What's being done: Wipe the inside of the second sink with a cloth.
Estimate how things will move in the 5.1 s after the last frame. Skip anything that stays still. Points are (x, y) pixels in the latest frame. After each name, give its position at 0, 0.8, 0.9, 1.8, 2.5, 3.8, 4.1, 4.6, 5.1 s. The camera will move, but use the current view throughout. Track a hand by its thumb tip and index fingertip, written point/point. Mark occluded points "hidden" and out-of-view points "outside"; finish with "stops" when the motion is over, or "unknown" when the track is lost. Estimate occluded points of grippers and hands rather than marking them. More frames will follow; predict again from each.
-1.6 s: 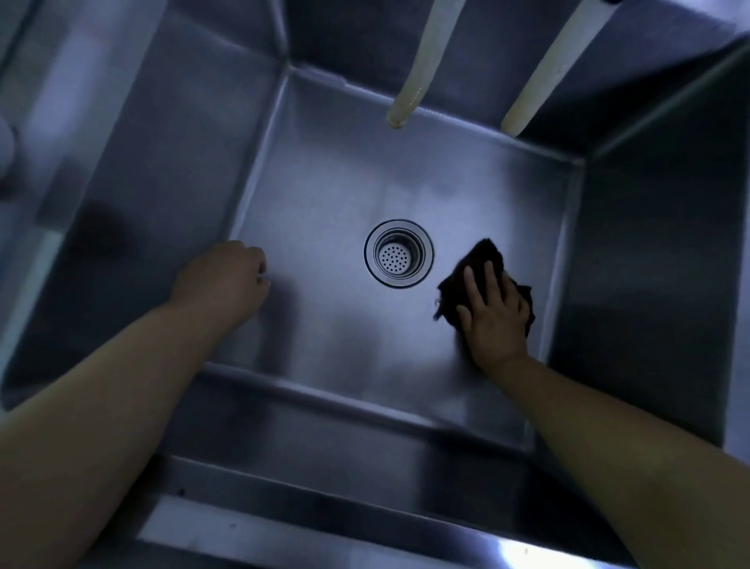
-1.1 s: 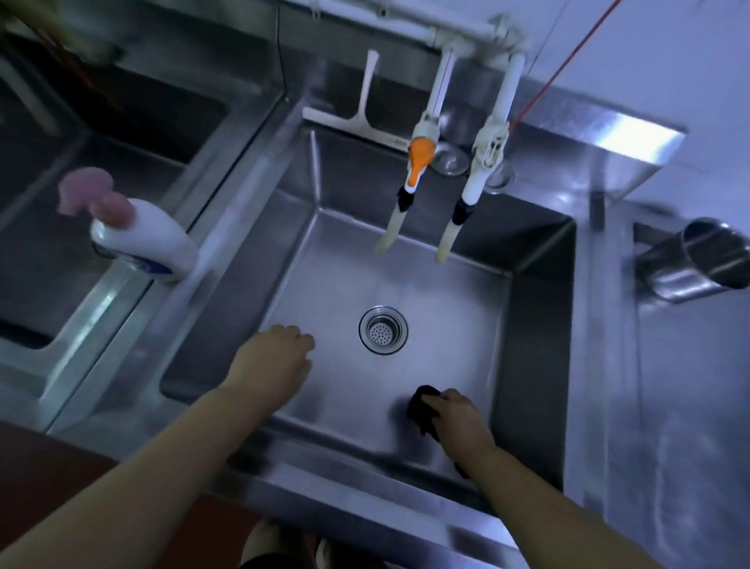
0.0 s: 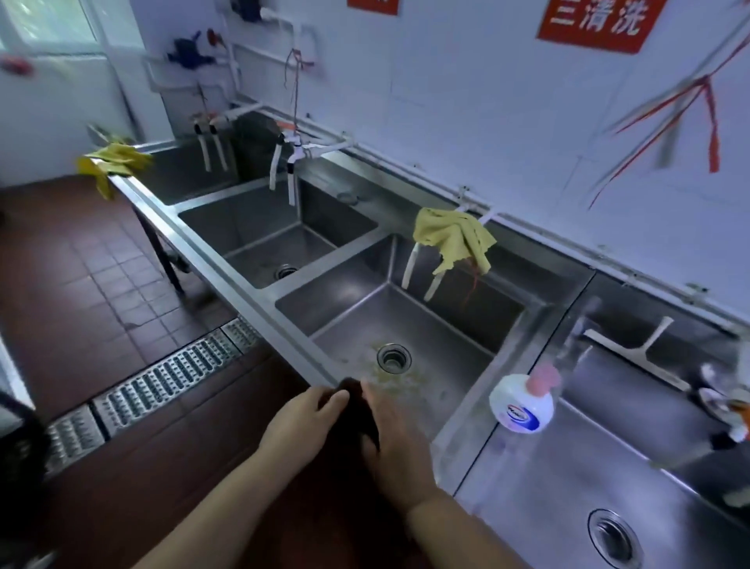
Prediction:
dark brown cloth: (354, 411) (360, 303) (361, 304) (344, 335) (363, 336) (342, 344) (376, 310) (376, 305) (319, 351)
left hand: (346, 392)/(342, 400) (346, 304)/(354, 293) (349, 302)/(356, 293) (331, 315)/(336, 316) (333, 314)/(342, 312) (338, 279)/(344, 281) stops
right hand: (364, 430)/(363, 376) (367, 316)/(372, 293) (369, 316)/(371, 316) (366, 348)/(369, 344) (343, 346)/(351, 332) (334, 348)/(334, 339) (364, 310)/(373, 302) (362, 305)/(372, 295) (304, 356)/(309, 341)

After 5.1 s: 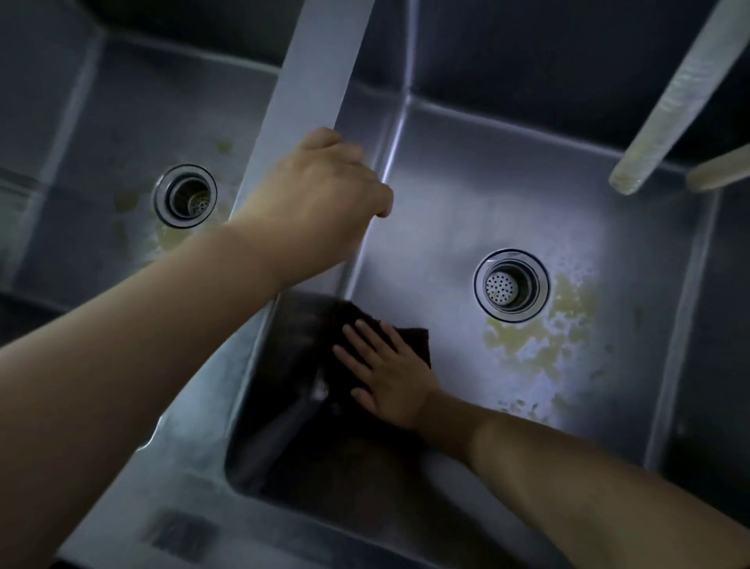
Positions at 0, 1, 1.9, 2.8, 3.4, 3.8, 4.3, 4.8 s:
dark brown cloth: (375, 358) (457, 281) (500, 355) (543, 206) (534, 178) (615, 237) (576, 356) (646, 210)
left hand: (350, 200)/(378, 205) (424, 303)/(434, 294) (437, 308)/(437, 294) (434, 331)/(453, 268) (438, 337)/(456, 268) (439, 337)/(455, 269) (440, 331)/(458, 269) (447, 341)/(459, 267)
right hand: (356, 387)/(342, 344) (428, 307)/(431, 264) (468, 366)/(483, 318) (512, 215)/(539, 170) (503, 186)/(528, 144) (581, 233)/(619, 198) (534, 363)/(572, 319) (615, 199)/(663, 168)

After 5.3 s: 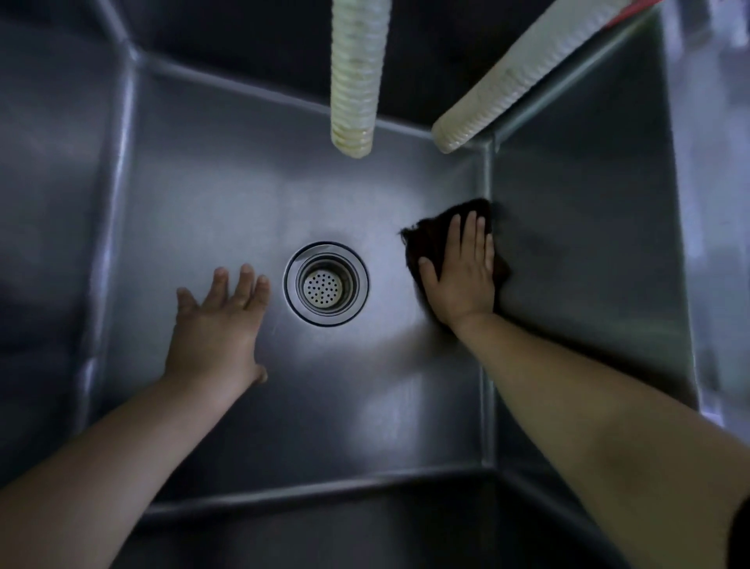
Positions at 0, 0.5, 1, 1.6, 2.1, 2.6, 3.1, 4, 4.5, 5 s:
dark brown cloth: (455, 258) (391, 381) (453, 347) (406, 457) (444, 366) (423, 241) (353, 298) (349, 295) (351, 301) (349, 311)
left hand: (268, 370)/(261, 271) (272, 367)/(261, 271) (270, 372)/(265, 276) (271, 375)/(265, 279) (272, 368)/(265, 272) (274, 367)/(265, 270) (270, 361)/(264, 265) (274, 337)/(316, 249) (276, 344)/(313, 258) (274, 346)/(313, 261)
right hand: (425, 261)/(460, 221) (362, 356)/(424, 359) (431, 331)/(479, 313) (396, 403)/(435, 435) (436, 337)/(488, 367) (394, 233)/(425, 200) (314, 309)/(322, 281) (303, 304)/(310, 274) (308, 304)/(318, 298) (314, 302)/(322, 289)

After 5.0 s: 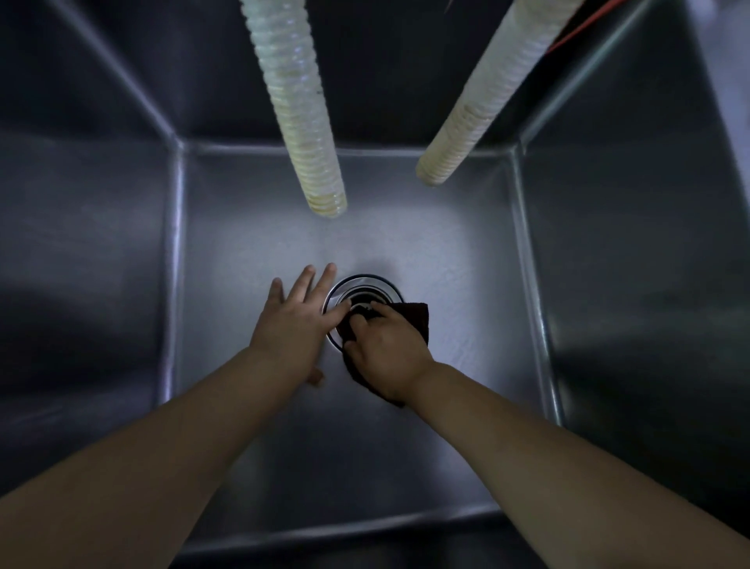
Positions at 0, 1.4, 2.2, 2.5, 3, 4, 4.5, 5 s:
dark brown cloth: (388, 340) (456, 330) (313, 249) (447, 238) (344, 208) (320, 380) (267, 195) (255, 356)
left hand: (319, 382)/(348, 295) (304, 395)/(282, 311) (308, 376)/(276, 310) (248, 399)/(224, 333) (233, 394)/(221, 349) (183, 393)/(162, 379) (197, 382)/(182, 356) (183, 395)/(171, 379)
right hand: (352, 335)/(359, 321) (417, 364)/(423, 308) (285, 283)/(273, 234) (411, 255)/(420, 208) (299, 233)/(307, 180) (308, 425)/(284, 365) (227, 215)/(233, 164) (227, 407)/(205, 347)

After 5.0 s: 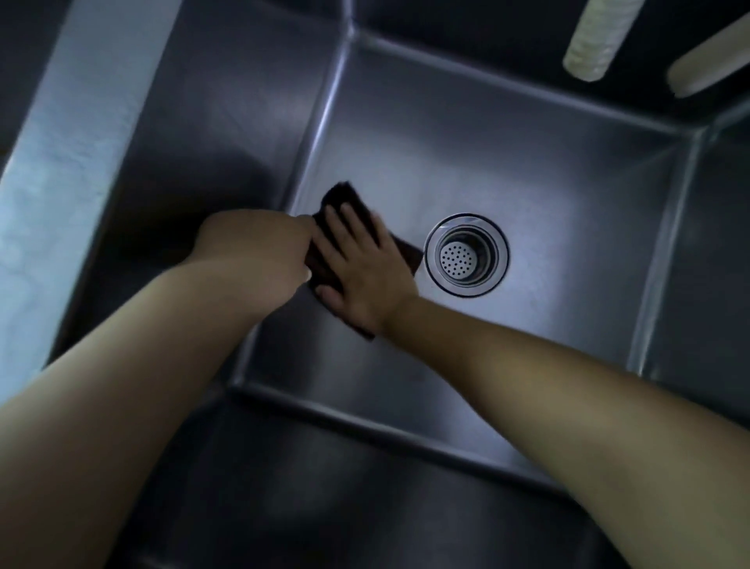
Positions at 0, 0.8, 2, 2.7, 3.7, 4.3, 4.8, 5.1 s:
dark brown cloth: (357, 256) (505, 294) (532, 152) (557, 156) (616, 184) (593, 342) (463, 369) (439, 341)
left hand: (308, 255)/(301, 238) (354, 249)/(379, 202) (371, 268)/(383, 236) (363, 275)/(383, 236) (372, 282)/(395, 247) (379, 287)/(404, 248) (396, 283)/(430, 248) (385, 286)/(405, 268)
right hand: (322, 290)/(318, 231) (468, 298)/(474, 244) (492, 142)/(530, 101) (515, 155)/(535, 107) (578, 175)/(611, 132) (552, 319)/(598, 289) (401, 382)/(443, 330) (397, 369)/(386, 318)

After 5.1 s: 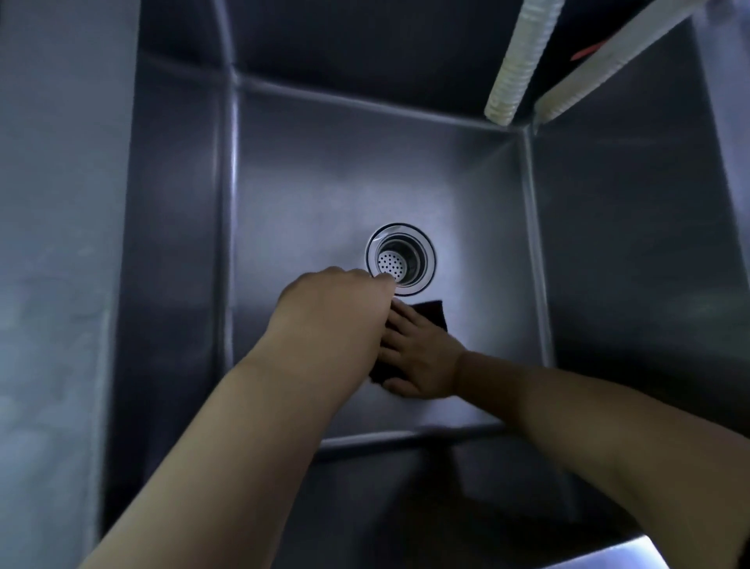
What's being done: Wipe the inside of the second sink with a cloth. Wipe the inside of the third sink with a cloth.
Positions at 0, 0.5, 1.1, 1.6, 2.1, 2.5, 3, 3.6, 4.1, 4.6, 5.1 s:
dark brown cloth: (407, 338) (492, 313) (451, 423) hidden outside outside (5, 315) (74, 105) (41, 257) (9, 247) outside
left hand: (372, 306)/(383, 285) (351, 301)/(350, 275) (363, 471)/(391, 259) unknown
right hand: (379, 376)/(354, 335) (503, 323)/(482, 280) (414, 425)/(449, 388) unknown

